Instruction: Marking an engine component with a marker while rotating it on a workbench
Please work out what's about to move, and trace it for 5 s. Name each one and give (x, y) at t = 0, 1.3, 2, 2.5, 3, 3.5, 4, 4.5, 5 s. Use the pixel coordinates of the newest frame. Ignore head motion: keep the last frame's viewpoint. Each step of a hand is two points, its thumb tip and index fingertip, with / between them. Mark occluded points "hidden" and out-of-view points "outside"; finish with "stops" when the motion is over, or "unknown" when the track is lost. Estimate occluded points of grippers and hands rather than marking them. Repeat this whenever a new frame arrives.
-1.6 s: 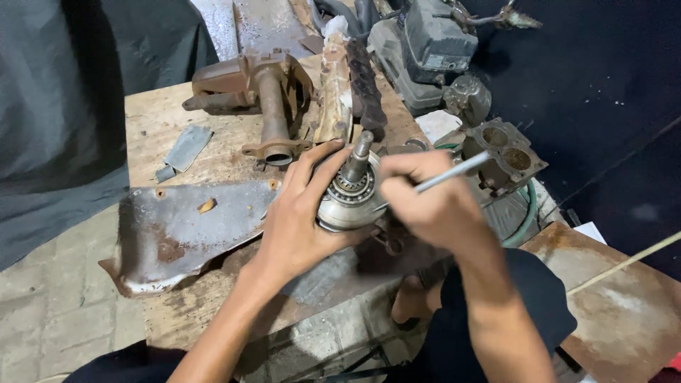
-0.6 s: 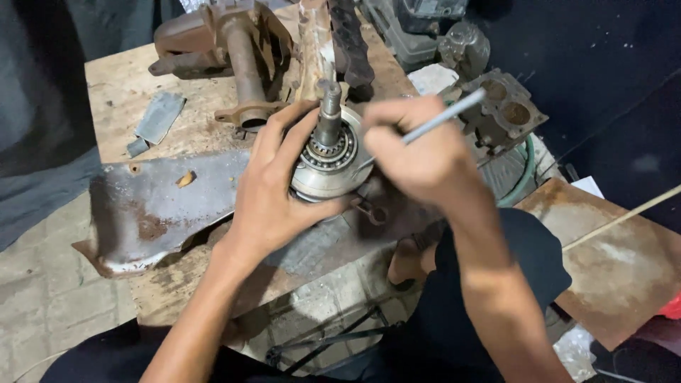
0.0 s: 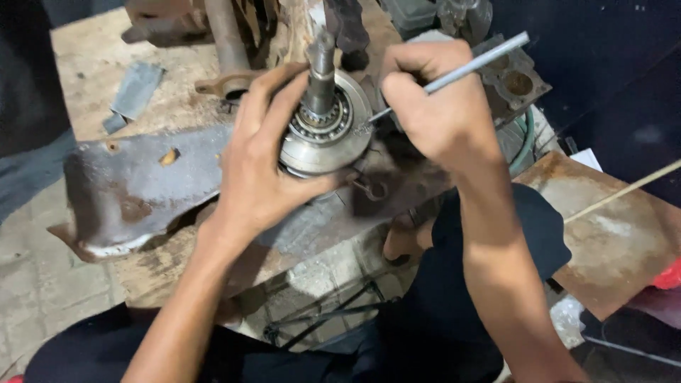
slim gray pen-like metal tool: (447, 80) (451, 78) (432, 87) (442, 65) (419, 101) (436, 70) (418, 115) (412, 111) (454, 101)
left hand: (350, 172)/(308, 74) (351, 167)/(310, 72) (350, 165)/(311, 71) (356, 165)/(312, 72) (347, 166)/(310, 72) (354, 165)/(308, 71) (351, 168)/(308, 73) (349, 167)/(306, 73) (359, 160)/(309, 71)
right hand: (388, 78)/(419, 102) (392, 74)/(413, 103) (367, 93)/(378, 125) (396, 68)/(423, 89) (358, 109)/(380, 142) (378, 77)/(401, 111) (366, 110)/(371, 153) (357, 111)/(360, 151) (398, 91)/(417, 120)

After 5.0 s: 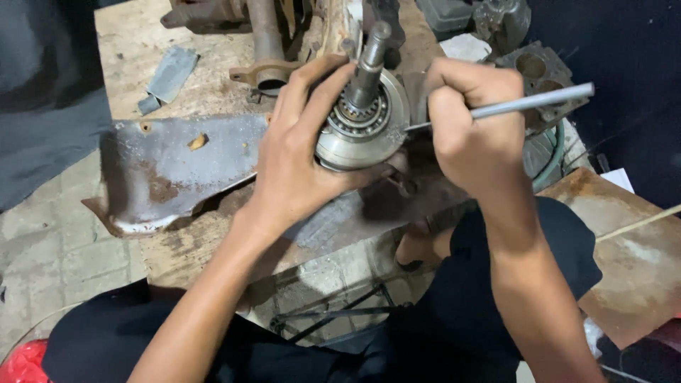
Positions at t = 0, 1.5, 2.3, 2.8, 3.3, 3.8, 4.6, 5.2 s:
slim gray pen-like metal tool: (499, 109) (488, 67) (487, 69) (477, 85) (464, 84) (489, 76) (475, 74) (482, 61)
left hand: (390, 161)/(352, 68) (386, 168)/(350, 59) (386, 169)/(352, 60) (386, 167)/(353, 59) (380, 164)/(351, 62) stops
right hand: (441, 94)/(458, 124) (425, 70)/(456, 100) (422, 74)/(441, 112) (406, 89)/(429, 125) (402, 88)/(416, 123) (432, 71)/(453, 102) (417, 80)/(438, 105) (431, 62)/(445, 87)

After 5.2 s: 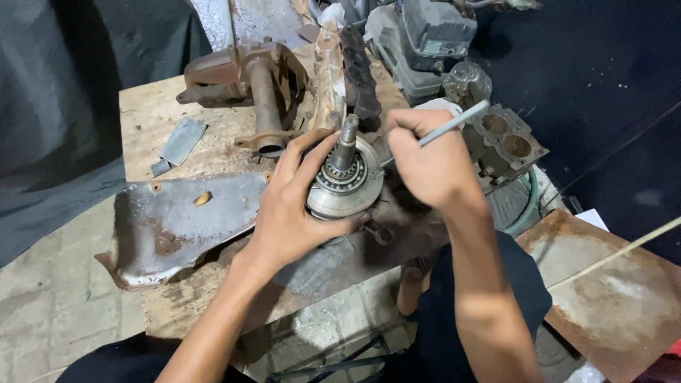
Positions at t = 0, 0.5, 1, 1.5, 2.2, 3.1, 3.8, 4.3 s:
slim gray pen-like metal tool: (434, 135) (415, 166) (419, 150) (434, 136) (431, 148) (418, 167) (436, 141) (412, 195)
left hand: (360, 215)/(340, 135) (361, 217)/(339, 138) (364, 219)/(338, 137) (367, 223)/(342, 137) (366, 218)/(340, 135) (374, 217)/(335, 137) (375, 213)/(332, 137) (371, 208)/(334, 139)
right hand: (396, 136)/(408, 154) (372, 161)/(391, 183) (378, 154)/(392, 178) (397, 144)/(413, 165) (393, 150)/(416, 167) (374, 169)/(397, 189) (400, 143)/(408, 166) (373, 187)/(386, 203)

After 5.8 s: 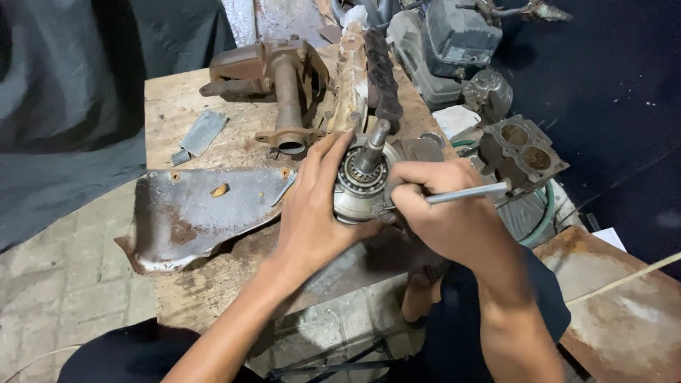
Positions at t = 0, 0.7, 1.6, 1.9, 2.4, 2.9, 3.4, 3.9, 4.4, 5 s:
slim gray pen-like metal tool: (447, 197) (391, 222) (467, 172) (475, 187) (441, 202) (453, 145) (411, 195) (508, 156) (471, 177) (469, 193)
left hand: (378, 228)/(351, 133) (373, 206)/(341, 130) (383, 227)/(350, 124) (387, 227)/(341, 128) (380, 225)/(326, 124) (392, 222)/(327, 126) (384, 214)/(330, 122) (378, 219)/(336, 113) (375, 224)/(340, 117) (383, 220)/(337, 123)
right hand: (416, 185)/(413, 212) (345, 208)/(363, 225) (423, 184)/(403, 182) (430, 193)/(411, 194) (388, 205)/(381, 212) (416, 165)/(412, 184) (368, 205)/(360, 201) (476, 148)/(442, 149) (421, 180)/(406, 187) (429, 179)/(409, 198)

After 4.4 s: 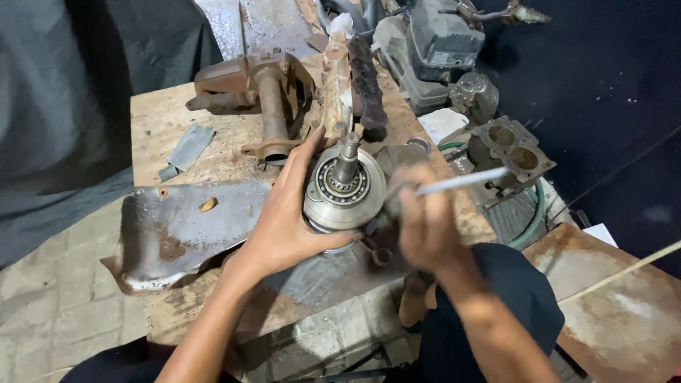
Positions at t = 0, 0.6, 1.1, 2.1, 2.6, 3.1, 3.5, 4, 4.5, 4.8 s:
slim gray pen-like metal tool: (452, 184) (448, 201) (444, 237) (448, 194) (448, 221) (425, 225) (448, 191) (444, 199) (430, 193) (422, 207)
left hand: (358, 234)/(319, 128) (367, 230)/(316, 135) (376, 225)/(313, 141) (375, 226)/(332, 147) (372, 232)/(333, 147) (369, 236)/(335, 148) (377, 226)/(337, 146) (375, 229)/(337, 147) (375, 231)/(336, 148) (372, 226)/(336, 146)
right hand: (403, 188)/(389, 196) (408, 188)/(391, 207) (411, 213)/(399, 209) (413, 183)/(405, 199) (412, 211)/(399, 209) (387, 202)/(384, 220) (411, 180)/(417, 198) (405, 182)/(401, 201) (384, 184)/(384, 207) (386, 187)/(381, 208)

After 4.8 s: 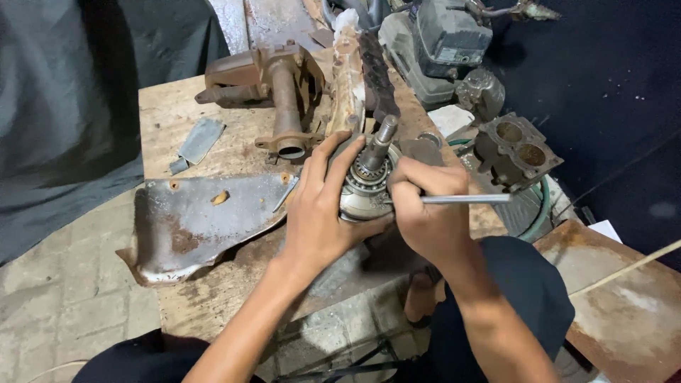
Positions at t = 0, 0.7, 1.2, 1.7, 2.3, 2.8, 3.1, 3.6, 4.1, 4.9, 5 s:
slim gray pen-like metal tool: (447, 199) (451, 224) (460, 204) (454, 230) (461, 216) (459, 219) (454, 228) (457, 216) (475, 184) (429, 187) (421, 188)
right hand: (410, 179)/(405, 200) (406, 196)/(396, 211) (427, 176)/(428, 195) (405, 198)/(402, 219) (418, 185)/(405, 195) (412, 194)/(407, 207) (408, 196)/(398, 213) (416, 192)/(409, 200) (426, 161)/(422, 157) (403, 178)/(417, 197) (392, 174)/(405, 196)

